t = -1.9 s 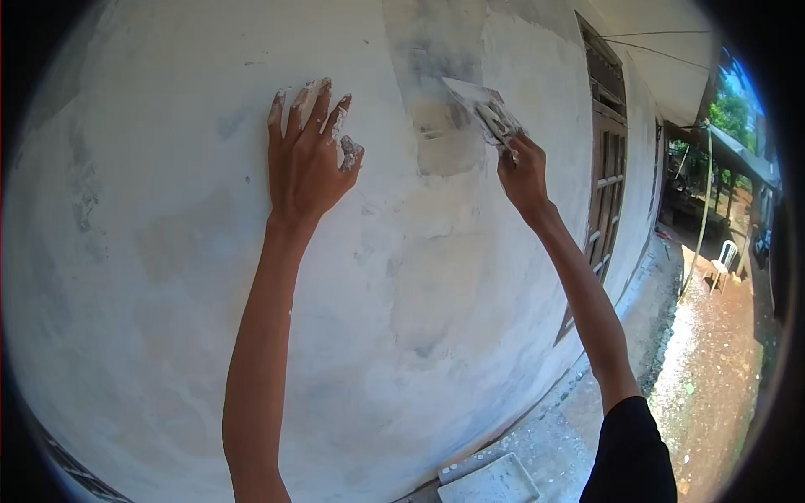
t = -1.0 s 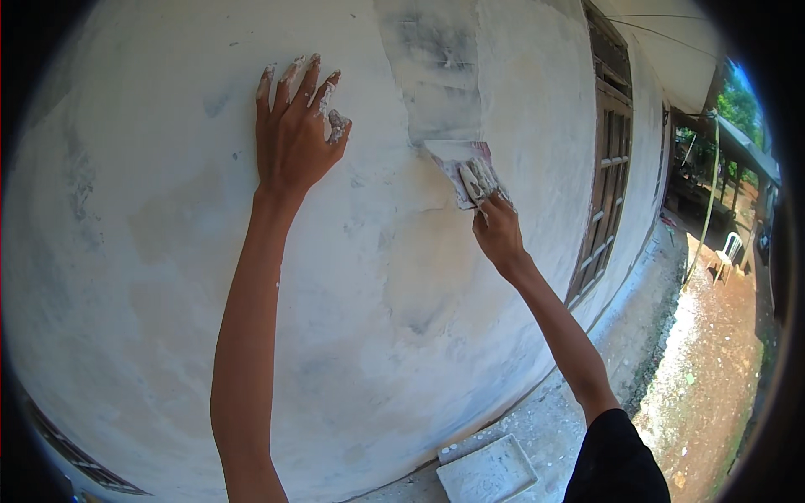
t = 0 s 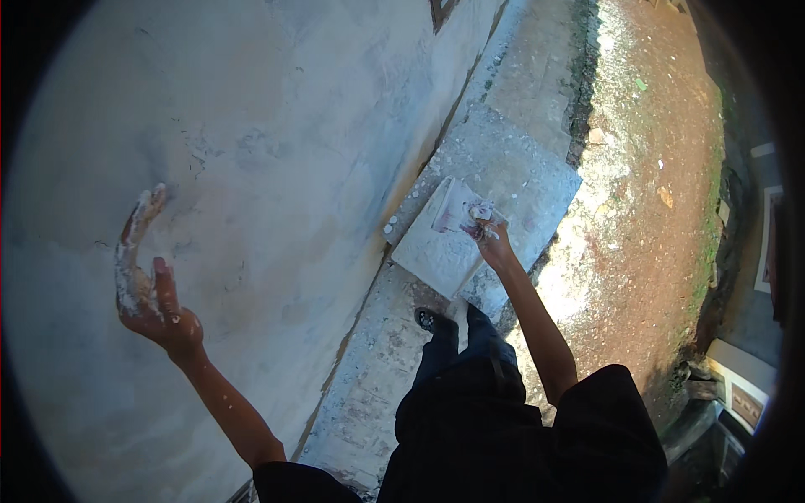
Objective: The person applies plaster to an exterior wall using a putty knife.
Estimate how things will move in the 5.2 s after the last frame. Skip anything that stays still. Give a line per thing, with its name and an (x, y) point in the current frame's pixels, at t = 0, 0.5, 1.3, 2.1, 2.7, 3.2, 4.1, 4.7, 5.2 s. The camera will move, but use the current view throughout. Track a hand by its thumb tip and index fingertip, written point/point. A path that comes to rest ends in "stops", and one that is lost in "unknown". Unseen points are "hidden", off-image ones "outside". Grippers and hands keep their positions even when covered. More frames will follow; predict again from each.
plaster-covered putty knife: (463, 214) (471, 266) (444, 266) (455, 260) (449, 256) (459, 248) (447, 139) hidden hidden
left hand: (153, 267)/(137, 242) (425, 293)/(425, 300) (434, 287)/(431, 296) (438, 294)/(433, 304) (423, 296)/(419, 304) (416, 295)/(415, 306) (334, 277)/(330, 253) unknown
right hand: (479, 218)/(472, 207) (480, 268)/(480, 260) (452, 265)/(455, 258) (466, 262)/(463, 256) (461, 261)/(457, 255) (471, 255)/(466, 250) (471, 130)/(446, 113) unknown

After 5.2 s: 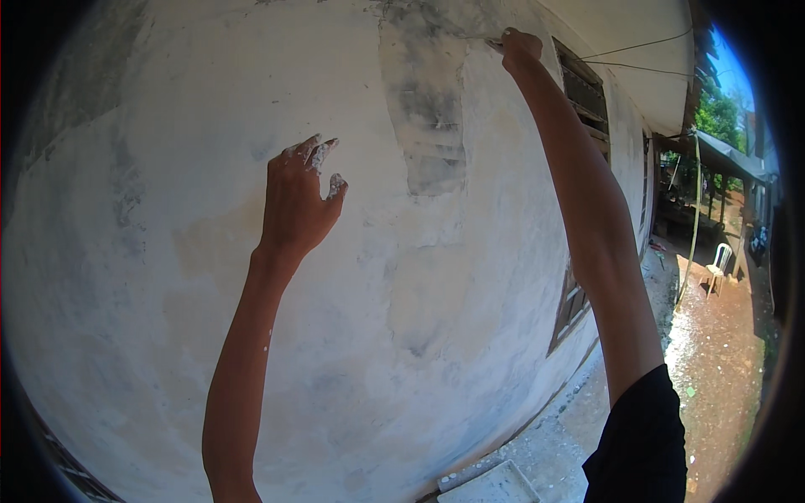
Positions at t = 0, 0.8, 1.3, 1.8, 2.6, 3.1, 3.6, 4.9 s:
plaster-covered putty knife: (492, 43) (427, 61) (430, 60) (451, 28) (440, 26) (429, 105) (452, 149) (433, 97)
right hand: (502, 34)/(506, 34) (447, 82)/(443, 76) (444, 83)/(440, 75) (463, 48)/(456, 35) (454, 46)/(447, 35) (449, 130)/(441, 122) (484, 144)/(469, 130) (453, 121)/(449, 115)

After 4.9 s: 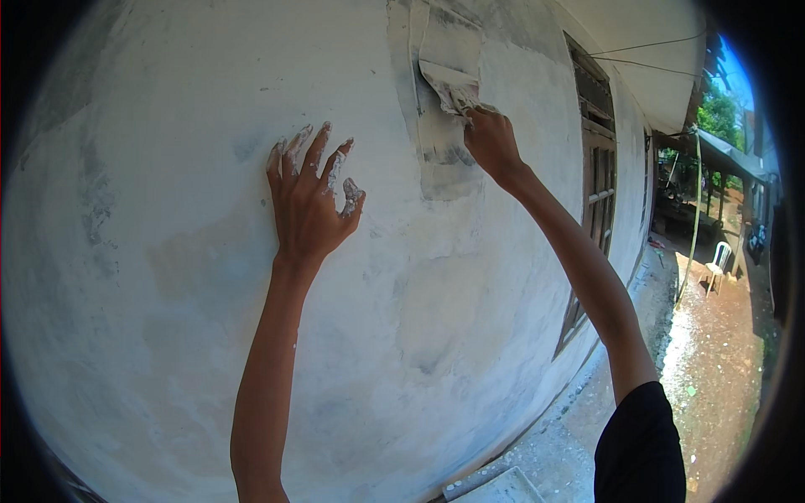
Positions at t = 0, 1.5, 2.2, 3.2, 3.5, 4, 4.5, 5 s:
plaster-covered putty knife: (453, 89) (468, 112) (470, 36) (494, 76) (474, 11) (437, 105) (479, 28) (459, 148)
right hand: (475, 117)/(470, 110) (485, 158)/(484, 151) (484, 60)/(481, 53) (499, 106)/(494, 98) (473, 20)/(476, 14) (454, 147)/(447, 133) (485, 37)/(485, 31) (468, 192)/(463, 182)

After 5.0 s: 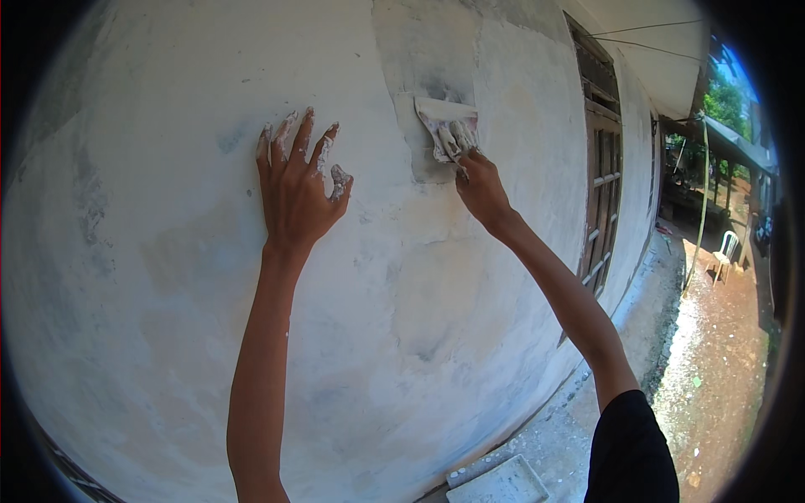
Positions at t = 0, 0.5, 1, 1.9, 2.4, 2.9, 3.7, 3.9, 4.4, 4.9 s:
plaster-covered putty knife: (450, 128) (448, 106) (480, 77) (439, 77) outside (442, 14) (415, 4) (421, 56) (455, 54) (445, 121)
right hand: (461, 174)/(456, 164) (458, 153)/(453, 141) (489, 107)/(484, 95) (465, 63)/(454, 41) outside (459, 37)/(454, 25) (436, 27)/(429, 16) (443, 83)/(434, 74) (477, 83)/(468, 64) (468, 157)/(461, 146)

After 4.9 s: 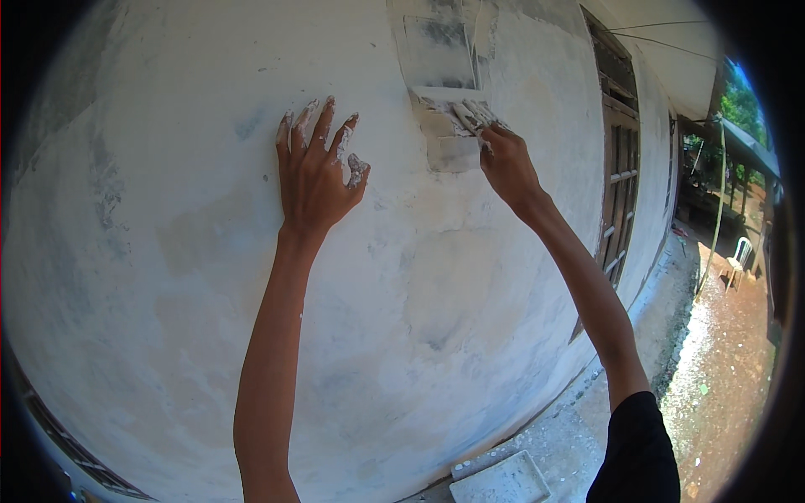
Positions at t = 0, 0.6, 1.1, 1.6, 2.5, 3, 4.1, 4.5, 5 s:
plaster-covered putty knife: (463, 111) outside (463, 68) (480, 156) (503, 41) outside (433, 51) (482, 12) (463, 65)
right hand: (485, 147)/(478, 135) outside (478, 107)/(468, 96) (491, 200)/(490, 190) (515, 72)/(510, 55) (449, 14)/(445, 2) (455, 80)/(443, 67) (493, 34)/(488, 21) (481, 98)/(474, 86)

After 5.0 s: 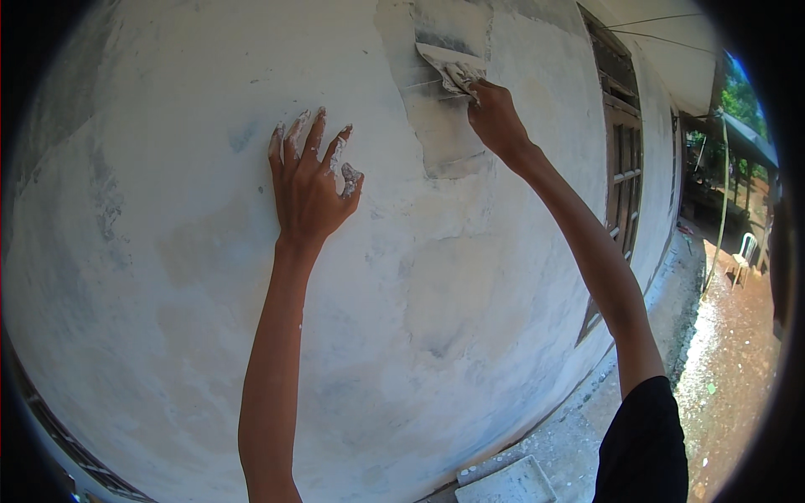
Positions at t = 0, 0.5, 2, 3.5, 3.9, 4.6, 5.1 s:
plaster-covered putty knife: (454, 69) (450, 79) (436, 64) (467, 183) outside (444, 153) (487, 13)
right hand: (474, 102)/(466, 90) (475, 69)/(460, 44) (454, 97)/(457, 96) (479, 226)/(482, 221) outside (461, 196)/(463, 192) (485, 24)/(495, 23)

